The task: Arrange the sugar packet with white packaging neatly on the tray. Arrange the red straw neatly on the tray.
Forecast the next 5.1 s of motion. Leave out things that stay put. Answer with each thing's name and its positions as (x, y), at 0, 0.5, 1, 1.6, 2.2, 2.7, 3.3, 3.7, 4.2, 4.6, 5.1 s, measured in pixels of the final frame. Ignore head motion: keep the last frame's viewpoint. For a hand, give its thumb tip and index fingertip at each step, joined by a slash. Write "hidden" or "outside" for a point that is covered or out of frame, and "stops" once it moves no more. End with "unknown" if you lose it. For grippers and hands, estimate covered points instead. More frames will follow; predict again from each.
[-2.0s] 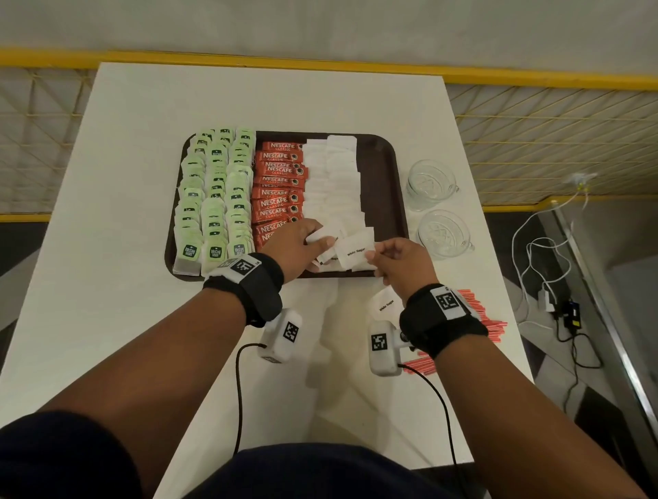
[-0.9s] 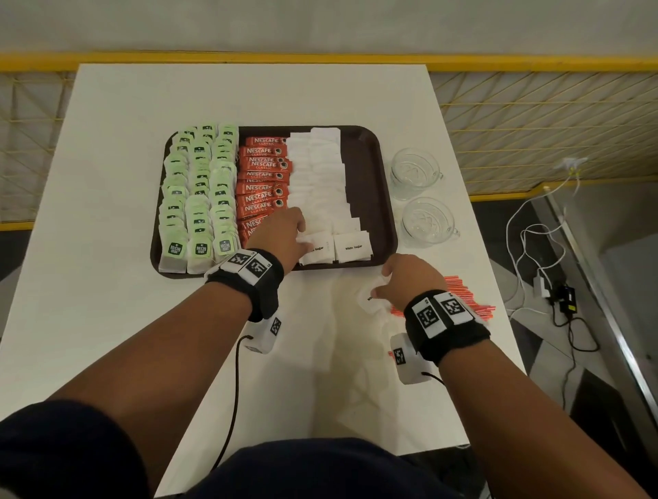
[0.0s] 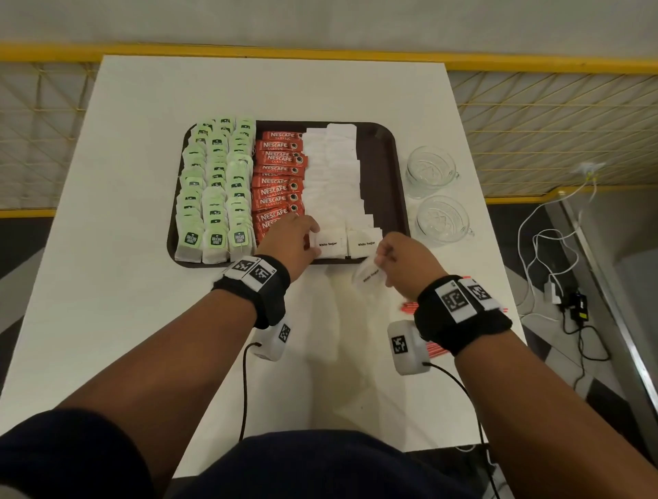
white sugar packet: (369, 273) (363, 244) stops
bundle of red straws: (437, 345) (437, 345) (446, 341) (457, 337) (457, 330) (454, 330) (454, 330) (451, 333) (450, 334) (450, 338) (461, 321)
left hand: (319, 248)/(316, 230) (318, 250)/(316, 232) (328, 244)/(328, 235) (454, 341)/(448, 312) (448, 345)/(445, 314) (447, 339)/(448, 320) (445, 332)/(445, 321) (447, 334)/(445, 321) (444, 333)/(444, 320) (448, 337)/(445, 325) (430, 340)/(429, 325)
right hand: (384, 256)/(380, 260) (382, 240)/(383, 235) (384, 253)/(391, 253) (497, 349)/(493, 322) (475, 344)/(472, 314) (477, 339)/(461, 326) (474, 339)/(461, 328) (464, 342)/(457, 326) (459, 342)/(455, 324) (459, 340)/(453, 329) (472, 346)/(475, 316)

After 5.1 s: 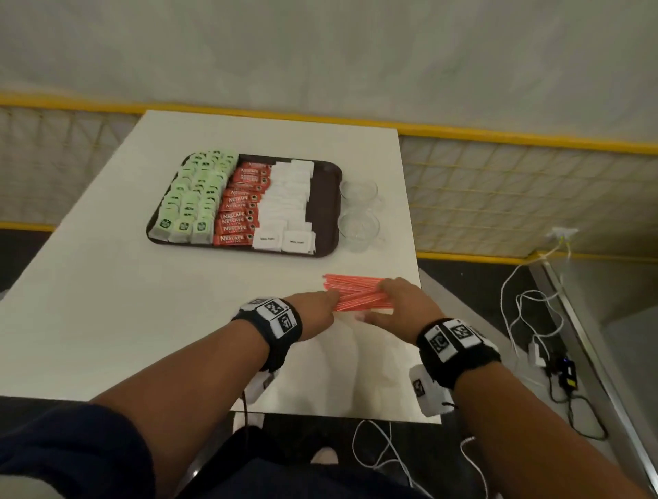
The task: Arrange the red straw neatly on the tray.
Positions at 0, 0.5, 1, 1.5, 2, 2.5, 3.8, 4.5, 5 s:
bundle of red straws: (360, 299) (335, 204) (287, 178) (271, 167) (259, 158) (231, 145) (236, 158) (290, 173) (319, 211)
left hand: (329, 311)/(335, 303) (314, 233)/(324, 212) (270, 207)/(263, 208) (245, 188)/(239, 196) (223, 169)/(230, 182) (177, 118)/(211, 153) (213, 141)/(215, 152) (266, 154)/(280, 190) (282, 234)/(286, 221)
right hand: (357, 312)/(371, 296) (302, 188)/(320, 209) (268, 166)/(277, 176) (246, 159)/(249, 173) (238, 143)/(242, 154) (205, 118)/(213, 134) (242, 122)/(243, 143) (269, 155)/(274, 164) (309, 205)/(315, 206)

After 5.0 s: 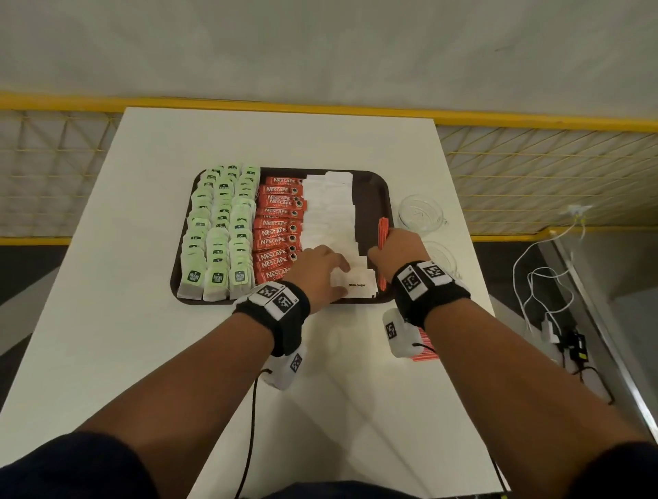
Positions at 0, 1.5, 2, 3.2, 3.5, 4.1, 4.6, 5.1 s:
bundle of red straws: (425, 348) (425, 348) (432, 340) (436, 345) (436, 349) (437, 359) (439, 300) (396, 277)
left hand: (347, 288)/(348, 269) (358, 289)/(360, 271) (424, 360)/(421, 319) (422, 347)/(424, 332) (423, 353)/(425, 338) (422, 361)/(421, 347) (443, 332)/(428, 317) (407, 320)/(395, 319)
right hand: (374, 249)/(382, 250) (400, 263)/(411, 274) (455, 358)/(447, 325) (446, 355)/(444, 336) (443, 354)/(441, 340) (445, 366)/(444, 354) (473, 312)/(464, 300) (378, 259)/(387, 271)

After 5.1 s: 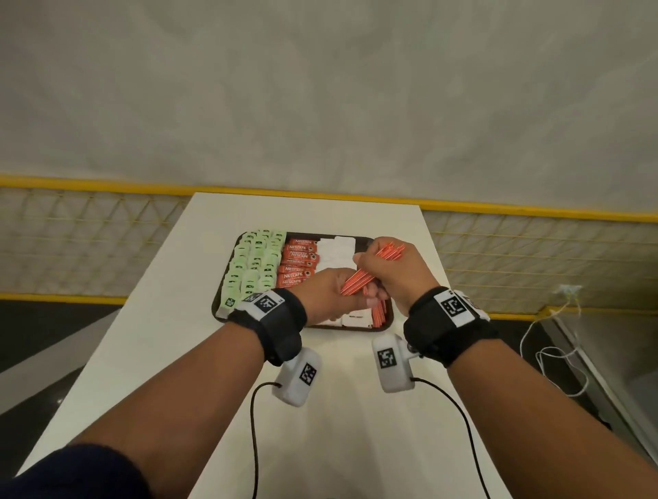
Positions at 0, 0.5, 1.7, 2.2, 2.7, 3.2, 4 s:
bundle of red straws: (370, 270) (306, 252) (290, 285) (322, 272) (368, 253) (366, 250) (290, 247)
left hand: (378, 299)/(371, 300) (274, 227)/(303, 253) (286, 265)/(280, 271) (302, 233)/(302, 252) (335, 321)/(333, 312) (333, 325)/(338, 321) (333, 322)/(338, 322)
right hand: (358, 256)/(364, 266) (294, 230)/(302, 239) (280, 296)/(286, 282) (318, 286)/(324, 292) (362, 264)/(363, 264) (355, 268)/(359, 267) (368, 263)/(374, 264)

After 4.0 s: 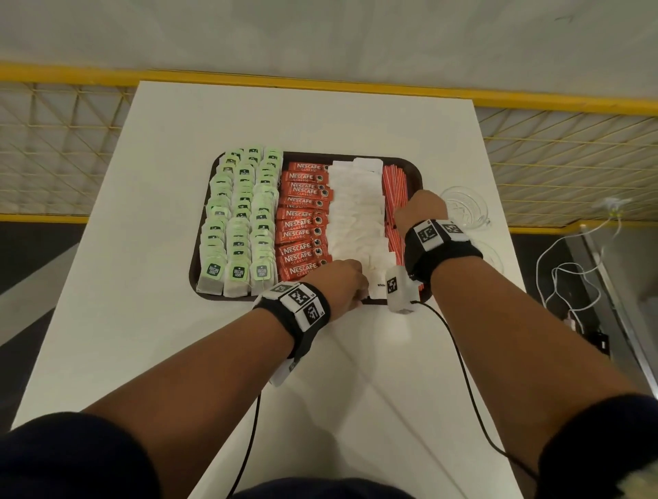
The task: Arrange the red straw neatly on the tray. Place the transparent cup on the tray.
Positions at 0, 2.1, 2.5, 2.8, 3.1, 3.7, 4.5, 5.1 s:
brown tray of packets: (311, 226) (217, 220) (213, 219) (204, 218) stops
transparent glass cup: (463, 209) (463, 209) (463, 209) (463, 209) (463, 209) (463, 209) (395, 200) (274, 216)
transparent glass cup: (488, 257) (488, 257) (488, 257) (488, 257) (488, 257) (488, 257) (451, 254) (359, 195)
right hand: (407, 209)/(414, 208) (313, 281)/(329, 265) (313, 276)/(327, 266) (341, 250)/(352, 244) (429, 218)/(429, 217) (516, 294)/(509, 261) (474, 279)/(472, 281) (370, 223)/(370, 225)

